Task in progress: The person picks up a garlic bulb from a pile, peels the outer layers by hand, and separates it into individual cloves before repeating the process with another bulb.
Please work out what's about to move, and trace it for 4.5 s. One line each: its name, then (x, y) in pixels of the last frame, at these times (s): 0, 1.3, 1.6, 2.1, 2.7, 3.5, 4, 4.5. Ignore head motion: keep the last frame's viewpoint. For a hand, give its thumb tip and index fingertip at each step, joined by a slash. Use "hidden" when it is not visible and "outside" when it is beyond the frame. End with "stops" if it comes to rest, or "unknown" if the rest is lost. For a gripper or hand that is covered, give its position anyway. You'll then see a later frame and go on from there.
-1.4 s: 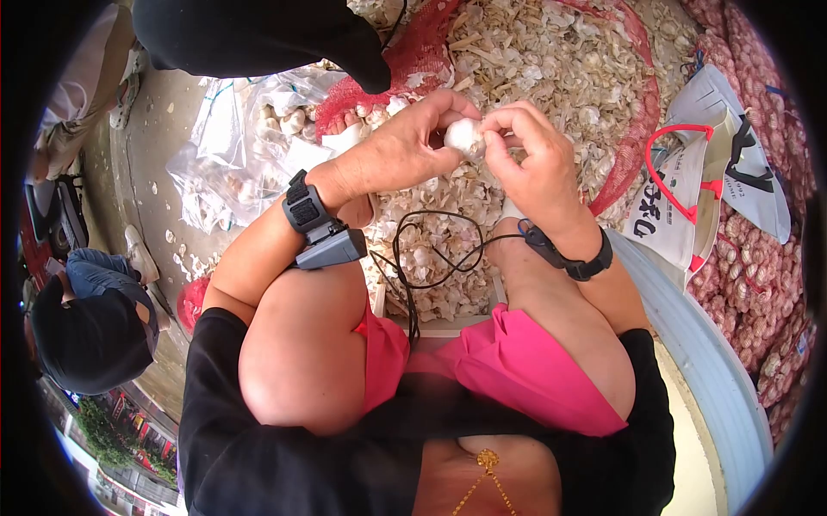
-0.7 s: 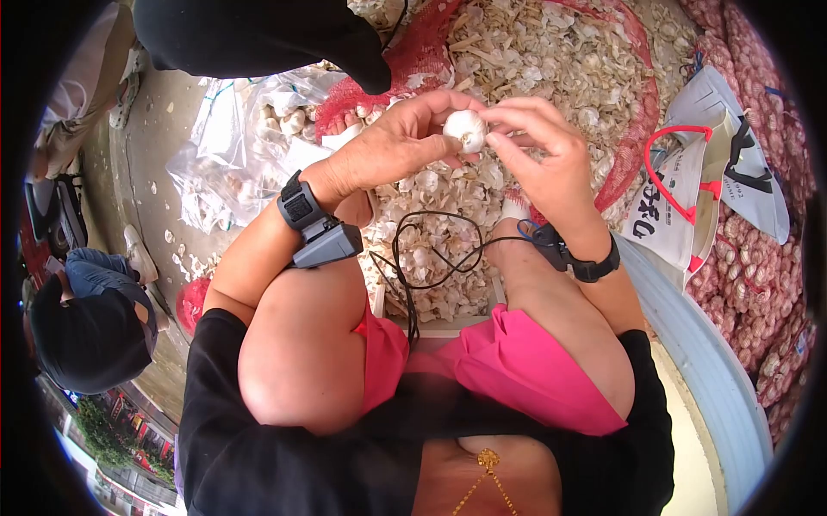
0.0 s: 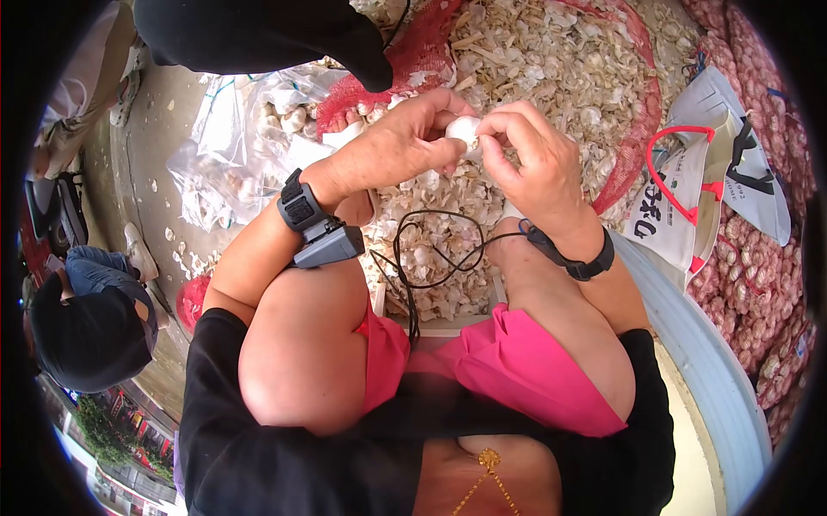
white garlic bulb: (465, 135) (468, 121) (468, 125) (470, 127) (475, 135) (469, 131) (474, 137) (470, 156)
left hand: (463, 149)/(477, 123) (457, 136)/(478, 105) (458, 140)/(476, 111) (459, 135)/(478, 108) (461, 138)/(478, 116) (456, 133)/(472, 116) (456, 141)/(481, 117) (451, 157)/(484, 137)
right hand: (487, 138)/(493, 131) (519, 116)/(511, 114) (496, 127)/(497, 114) (498, 130)/(495, 116) (501, 133)/(492, 130) (494, 137)/(492, 124) (504, 127)/(501, 120) (495, 150)/(488, 151)

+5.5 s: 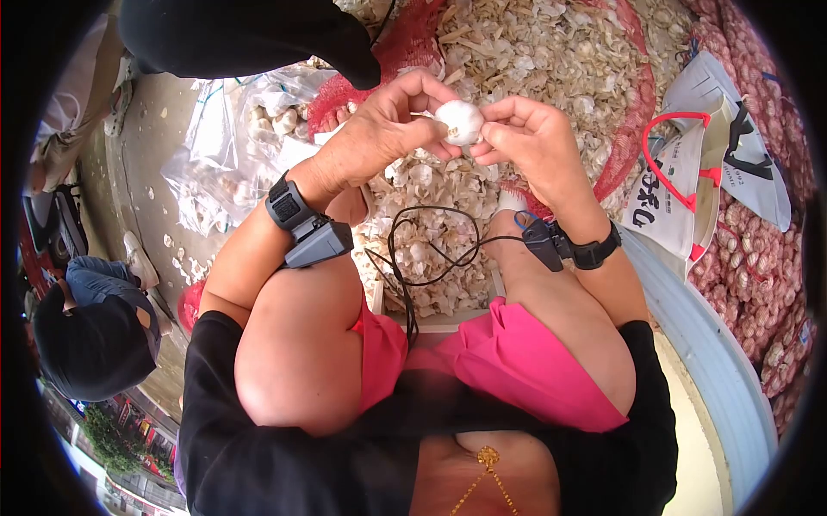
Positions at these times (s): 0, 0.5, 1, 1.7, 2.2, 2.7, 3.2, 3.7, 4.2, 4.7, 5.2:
white garlic bulb: (459, 123) (458, 108) (459, 108) (465, 115) (461, 128) (463, 143) (455, 135) (460, 131) (458, 132) stops
left hand: (447, 128)/(458, 104) (442, 105)/(461, 97) (446, 105)/(458, 94) (446, 106)/(466, 98) (454, 122)/(463, 108) (456, 135)/(472, 121) (450, 122)/(473, 115) (456, 145)/(467, 114) (453, 139)/(468, 112) (453, 136)/(466, 109) (451, 145)/(459, 117)
right hand: (482, 126)/(474, 119) (487, 119)/(477, 101) (481, 122)/(473, 103) (491, 117)/(483, 110) (477, 132)/(475, 113) (484, 134)/(481, 133) (483, 121)/(476, 104) (474, 134)/(475, 117) (483, 130)/(480, 124) (490, 116)/(489, 106) (474, 139)/(473, 131)

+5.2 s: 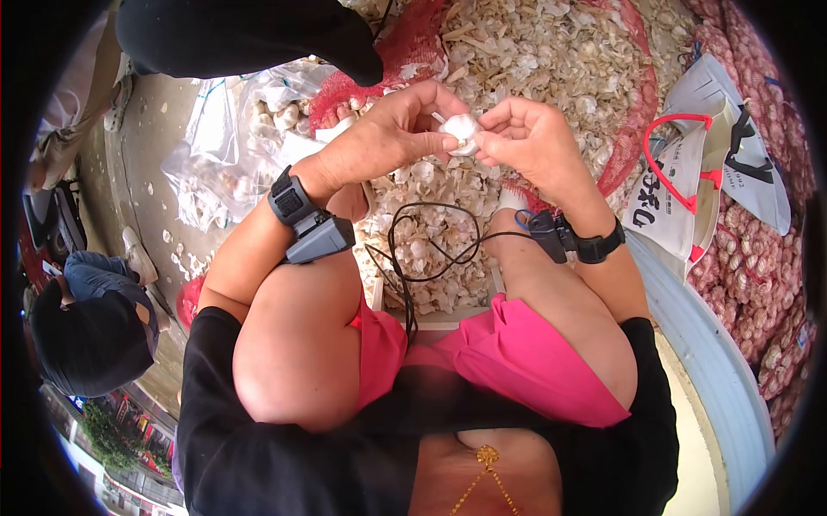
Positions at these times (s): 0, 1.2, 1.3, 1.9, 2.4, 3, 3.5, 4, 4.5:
white garlic bulb: (460, 134) (456, 118) (456, 121) (457, 126) (465, 135) (464, 142) (461, 117) (468, 122) (464, 115)
left hand: (455, 143)/(464, 115) (447, 121)/(456, 102) (448, 122)/(457, 103) (449, 133)/(459, 108) (453, 139)/(472, 113) (447, 147)/(463, 122) (451, 118)/(472, 93) (449, 121)/(476, 96) (451, 116)/(473, 90)
right hand: (478, 137)/(477, 129) (488, 116)/(488, 102) (485, 119)/(485, 107) (479, 128)/(478, 115) (494, 117)/(488, 115) (485, 127)/(478, 124) (485, 116)/(479, 105) (501, 115)/(493, 105) (490, 116)/(481, 104)

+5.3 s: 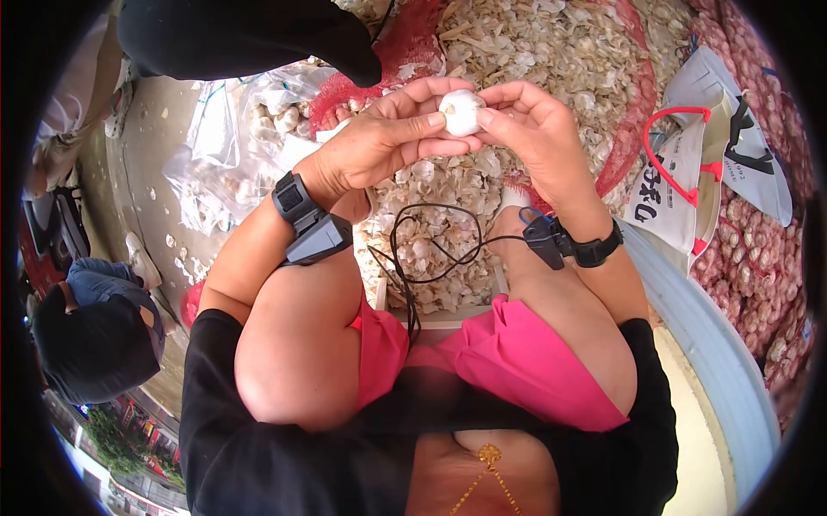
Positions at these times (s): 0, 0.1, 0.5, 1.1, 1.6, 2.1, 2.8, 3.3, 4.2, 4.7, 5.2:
white garlic bulb: (461, 112) (464, 113) (489, 105) (538, 76) (450, 132) hidden hidden hidden hidden hidden hidden
white garlic bulb: hidden hidden hidden hidden hidden hidden hidden (464, 97) (489, 107) (490, 111) (499, 101)
left hand: (445, 110)/(470, 87) (448, 112)/(473, 87) (467, 97)/(498, 77) (528, 70)/(551, 44) (460, 139)/(461, 135) (285, 112)/(278, 109) (370, 114)/(367, 99) (477, 123)/(481, 83) (497, 127)/(502, 95) (496, 130)/(497, 115) (497, 116)/(512, 97)
right hand: (488, 113)/(482, 101) (488, 114)/(482, 100) (522, 100)/(510, 86) (567, 100)/(557, 65) (562, 113)/(549, 102) (559, 120)/(547, 106) (500, 134)/(488, 122) (482, 112)/(483, 81) (521, 110)/(516, 92) (517, 118)/(522, 112) (540, 107)/(537, 100)

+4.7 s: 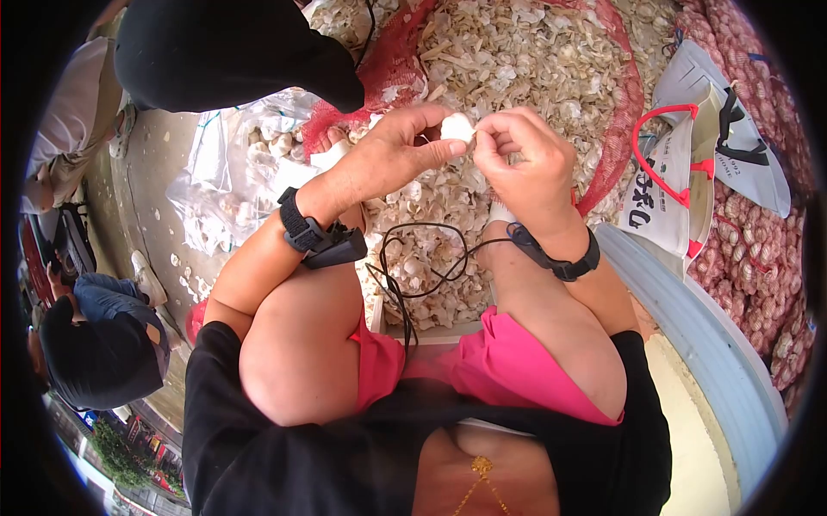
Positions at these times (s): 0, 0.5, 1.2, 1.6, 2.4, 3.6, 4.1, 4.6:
white garlic bulb: (457, 130) (464, 120) (466, 125) (688, 297) (711, 489) (669, 488) (631, 485) (649, 487)
left hand: (463, 149)/(467, 133) (461, 135)/(479, 114) (466, 135)/(488, 122) (702, 383)/(708, 194) unknown
right hand: (484, 135)/(486, 129) (510, 121)/(507, 114) (510, 112)/(505, 109) (719, 329)/(768, 244) unknown

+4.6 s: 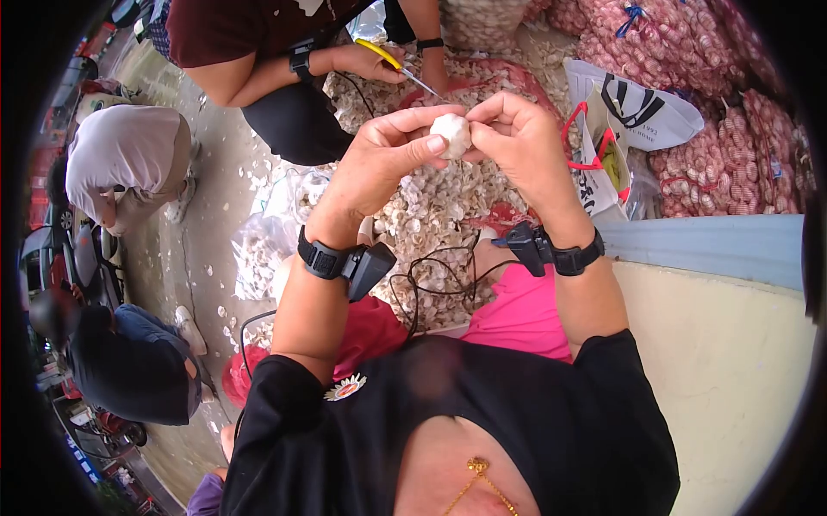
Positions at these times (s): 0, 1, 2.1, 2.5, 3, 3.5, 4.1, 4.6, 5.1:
white garlic bulb: (450, 135) (437, 122) (433, 127) (430, 125) (441, 131) (434, 135) (429, 134) (430, 129) (431, 119)
left hand: (441, 134)/(456, 111) (443, 129)/(444, 107) (435, 137)/(438, 110) (431, 129)/(436, 106) (432, 131)/(450, 109) (438, 141)/(440, 121) (426, 130)/(436, 122) (413, 120)/(432, 117) (407, 112)/(430, 105)
right hand: (467, 124)/(465, 116) (457, 126)/(457, 119) (474, 120)/(479, 116) (457, 114)/(458, 100) (475, 108)/(470, 100) (461, 118)/(463, 111) (456, 126)/(457, 121) (446, 121)/(450, 113) (456, 113)/(457, 106)

